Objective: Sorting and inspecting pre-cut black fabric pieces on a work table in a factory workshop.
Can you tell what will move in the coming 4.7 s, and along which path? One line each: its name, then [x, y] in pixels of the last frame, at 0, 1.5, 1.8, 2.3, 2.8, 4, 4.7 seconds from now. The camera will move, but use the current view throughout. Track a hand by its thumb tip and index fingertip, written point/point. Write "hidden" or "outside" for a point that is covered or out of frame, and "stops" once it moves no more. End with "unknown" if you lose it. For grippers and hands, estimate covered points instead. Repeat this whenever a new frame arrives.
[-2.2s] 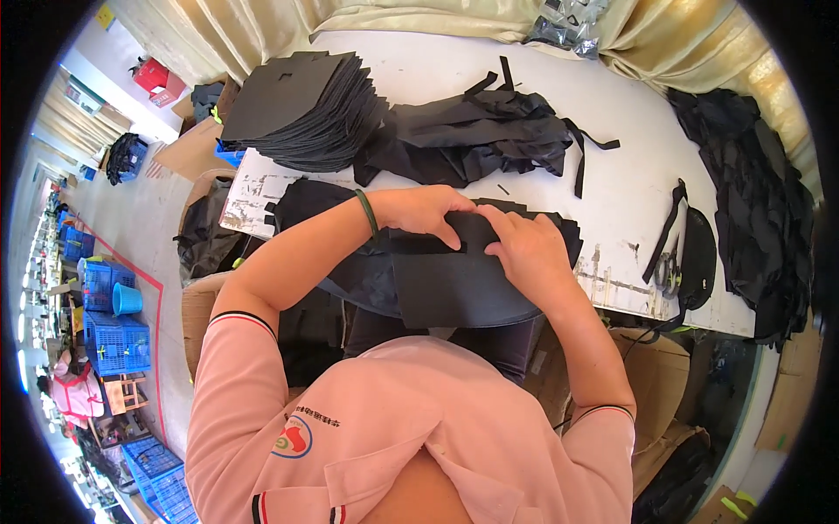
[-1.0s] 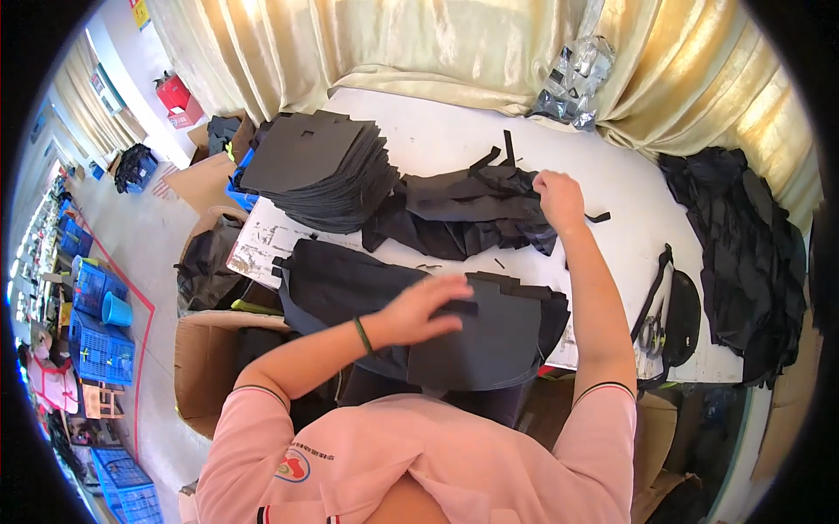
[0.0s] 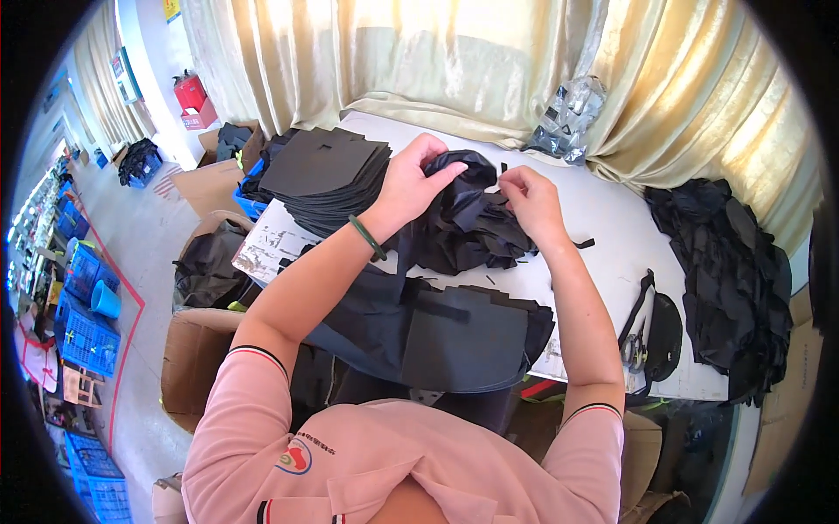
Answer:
black fabric piece with strap: [439, 196] [403, 201] [374, 327] [393, 329] [380, 322] [368, 315] [362, 355]
black slotted stiff panel: [317, 162] [317, 162] [317, 162] [317, 162] [317, 162] [321, 145] [408, 288]
left hand: [460, 172]/[444, 160] [309, 205]/[311, 185] [258, 293]/[259, 280] [292, 296]/[285, 288] [279, 277]/[280, 265] [302, 196]/[305, 179] [360, 333]/[389, 305]
right hand: [494, 184]/[499, 177] [534, 234]/[521, 216] [506, 381]/[495, 373] [495, 323]/[489, 307] [454, 370]/[448, 325] [424, 269]/[424, 266] [437, 276]/[439, 266]

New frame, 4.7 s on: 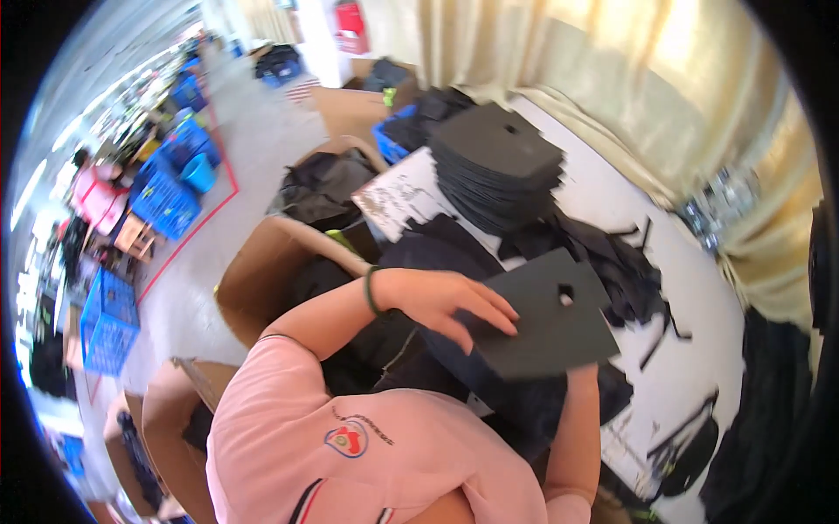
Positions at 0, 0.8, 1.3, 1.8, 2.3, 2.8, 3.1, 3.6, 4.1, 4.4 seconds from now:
black fabric piece with strap: [459, 354] [536, 399] [468, 328] stops
black slotted stiff panel: [544, 318] [518, 320] [553, 378] [555, 377] [559, 380] stops
black fabric piece with strap: hidden hidden [607, 268] [607, 268] [607, 268] [600, 264] [648, 275] [649, 205] [645, 263] [644, 278]
left hand: [472, 336]/[513, 322] [523, 258]/[527, 252] [404, 207]/[401, 185] [540, 353]/[569, 347] [558, 346]/[592, 326] [520, 386]/[562, 360] [614, 299]/[627, 215] [621, 134]/[641, 137] [617, 137]/[655, 138] [613, 152]/[620, 120]
right hand: [561, 307]/[567, 298] [559, 326]/[556, 301] [578, 364]/[582, 339] [572, 370]/[587, 333] [578, 368]/[591, 336] [625, 285]/[630, 281] [652, 223]/[664, 235] [641, 209]/[677, 171] [644, 183]/[664, 180] [669, 183]/[692, 194]

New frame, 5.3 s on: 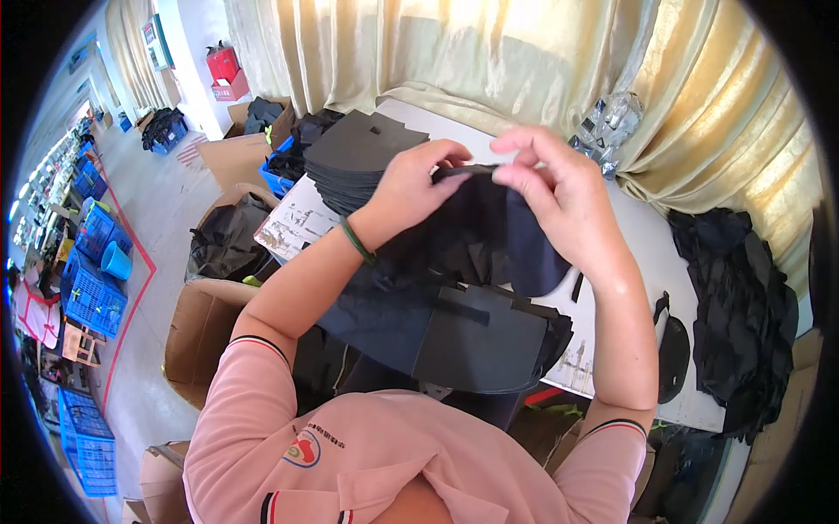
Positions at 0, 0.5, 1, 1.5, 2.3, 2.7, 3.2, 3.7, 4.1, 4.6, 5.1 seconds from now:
black fabric piece with strap: [478, 223] [400, 323] [420, 321] [419, 319] [418, 319] [414, 310] [403, 309] [403, 312] [421, 311] [388, 318] [501, 359]
black slotted stiff panel: [364, 141] [364, 141] [364, 141] [364, 141] [364, 141] [369, 144] [357, 141] [368, 140] [417, 190] [439, 281] [440, 296]
left hand: [462, 187]/[464, 159] [282, 256]/[291, 246] [313, 271]/[303, 262] [307, 259]/[310, 255] [457, 256]/[463, 228] [365, 180]/[366, 154] [364, 177]/[364, 154] [372, 165]/[378, 150] [351, 222]/[367, 200] [421, 270]/[433, 235] [410, 241]/[416, 231]
right hand: [509, 180]/[507, 154] [512, 423]/[513, 410] [522, 330]/[527, 320] [466, 370]/[466, 322] [437, 282]/[437, 244] [461, 274]/[450, 272] [436, 272]/[428, 268] [453, 270]/[452, 268] [463, 224]/[467, 224] [448, 257]/[443, 242] [471, 294]/[458, 275]

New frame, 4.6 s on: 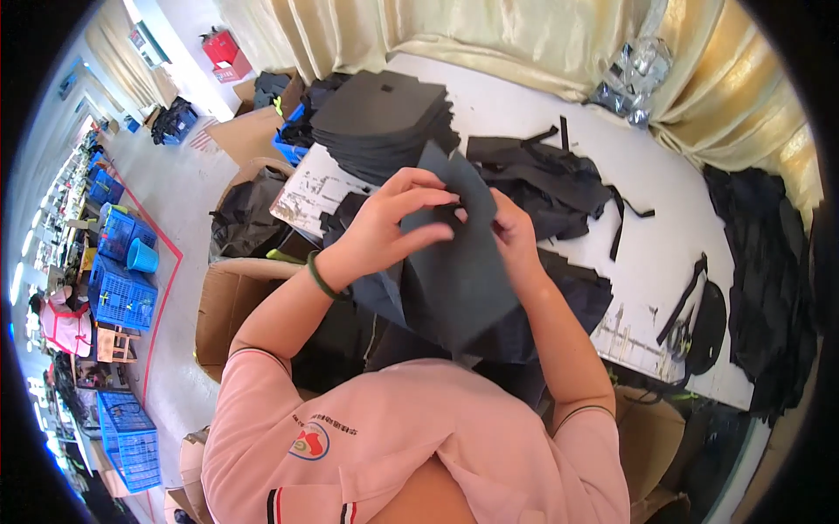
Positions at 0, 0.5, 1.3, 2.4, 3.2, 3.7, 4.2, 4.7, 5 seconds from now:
black fabric piece with strap: [406, 295] [532, 337] [426, 280] stops
black slotted stiff panel: [461, 249] [468, 267] [495, 301] [517, 308] stops
black fabric piece with strap: [548, 177] [548, 177] [548, 177] [548, 177] [541, 177] [500, 158] [483, 156] [490, 198] [490, 182]
left hand: [440, 239]/[450, 199] [424, 207]/[430, 196] [496, 269]/[512, 245] [479, 349]/[522, 305] [502, 229]/[510, 185] [504, 91]/[488, 89] [472, 113]/[453, 93] [493, 160]/[496, 147] [488, 154]/[485, 137]
right hand: [470, 221]/[463, 205] [498, 262]/[483, 240] [534, 291]/[532, 250] [578, 221]/[582, 203] [570, 179]/[565, 177] [524, 164]/[551, 119] [557, 152]/[559, 123] [491, 208]/[533, 130] [567, 214]/[552, 181]

